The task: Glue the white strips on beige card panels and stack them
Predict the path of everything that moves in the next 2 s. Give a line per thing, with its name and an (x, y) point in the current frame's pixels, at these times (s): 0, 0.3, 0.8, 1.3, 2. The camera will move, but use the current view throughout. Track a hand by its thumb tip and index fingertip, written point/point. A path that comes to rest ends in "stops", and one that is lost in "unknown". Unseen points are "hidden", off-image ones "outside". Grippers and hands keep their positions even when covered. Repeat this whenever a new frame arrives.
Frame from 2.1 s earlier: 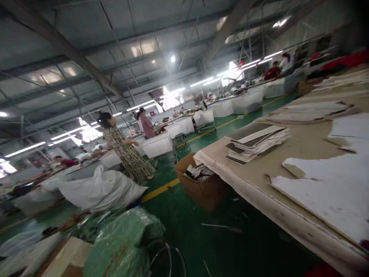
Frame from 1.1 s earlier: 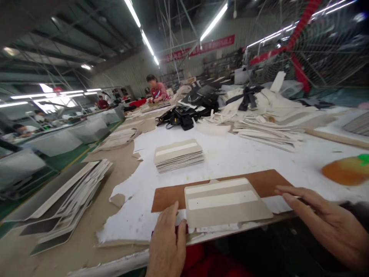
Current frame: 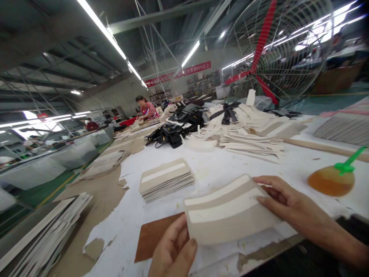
beige card panel with white stripes: (229, 212) (224, 167) (220, 171) stops
right hand: (256, 194)/(250, 182) (247, 159)/(246, 155) (238, 163)/(237, 161) (207, 174)/(204, 169) (182, 162)/(185, 162)

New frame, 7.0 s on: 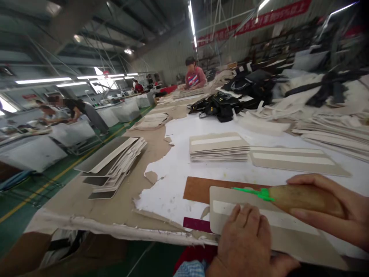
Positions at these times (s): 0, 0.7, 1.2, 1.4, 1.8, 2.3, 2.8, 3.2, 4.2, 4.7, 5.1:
amber glue bottle with green nozzle: hidden (251, 184) (248, 183) (246, 180) (242, 176) (241, 173) (253, 173) (275, 175) (360, 188) outside (338, 185)
left hand: (303, 266)/(262, 216) (307, 268)/(265, 219) (303, 263)/(265, 218) (304, 265)/(265, 218) (301, 263)/(265, 218) (298, 260)/(266, 219) (294, 257)/(267, 218) (300, 262)/(267, 218) (296, 257)/(266, 218) stops

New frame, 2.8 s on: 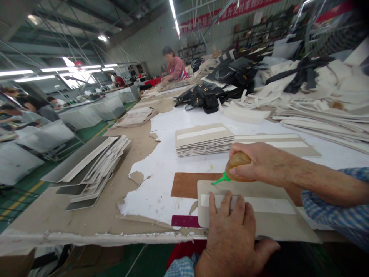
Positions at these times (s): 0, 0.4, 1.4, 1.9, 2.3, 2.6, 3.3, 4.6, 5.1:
amber glue bottle with green nozzle: (238, 164) (257, 165) (330, 168) (342, 170) (313, 168) (316, 167) (339, 166) (288, 164) (271, 163)
right hand: (233, 170)/(235, 165) (248, 170)/(251, 165) (313, 168)/(314, 168) (321, 167)/(323, 169) (295, 167)/(298, 167) (299, 166)/(302, 166) (323, 164)/(322, 165) (280, 166)/(279, 163) (264, 166)/(262, 163)

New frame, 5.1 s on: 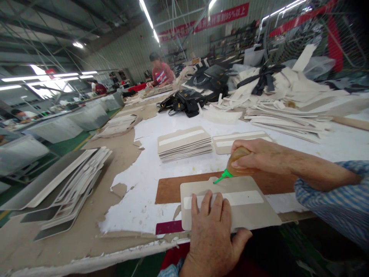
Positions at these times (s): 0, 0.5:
amber glue bottle with green nozzle: (240, 161) (233, 164)

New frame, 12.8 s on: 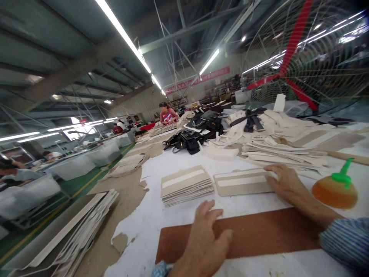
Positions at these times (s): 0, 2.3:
beige card panel with white stripes: (184, 180) (243, 260)
left hand: (222, 230)/(217, 209) outside/(194, 274)
right hand: (264, 175)/(260, 172) (295, 264)/(292, 258)

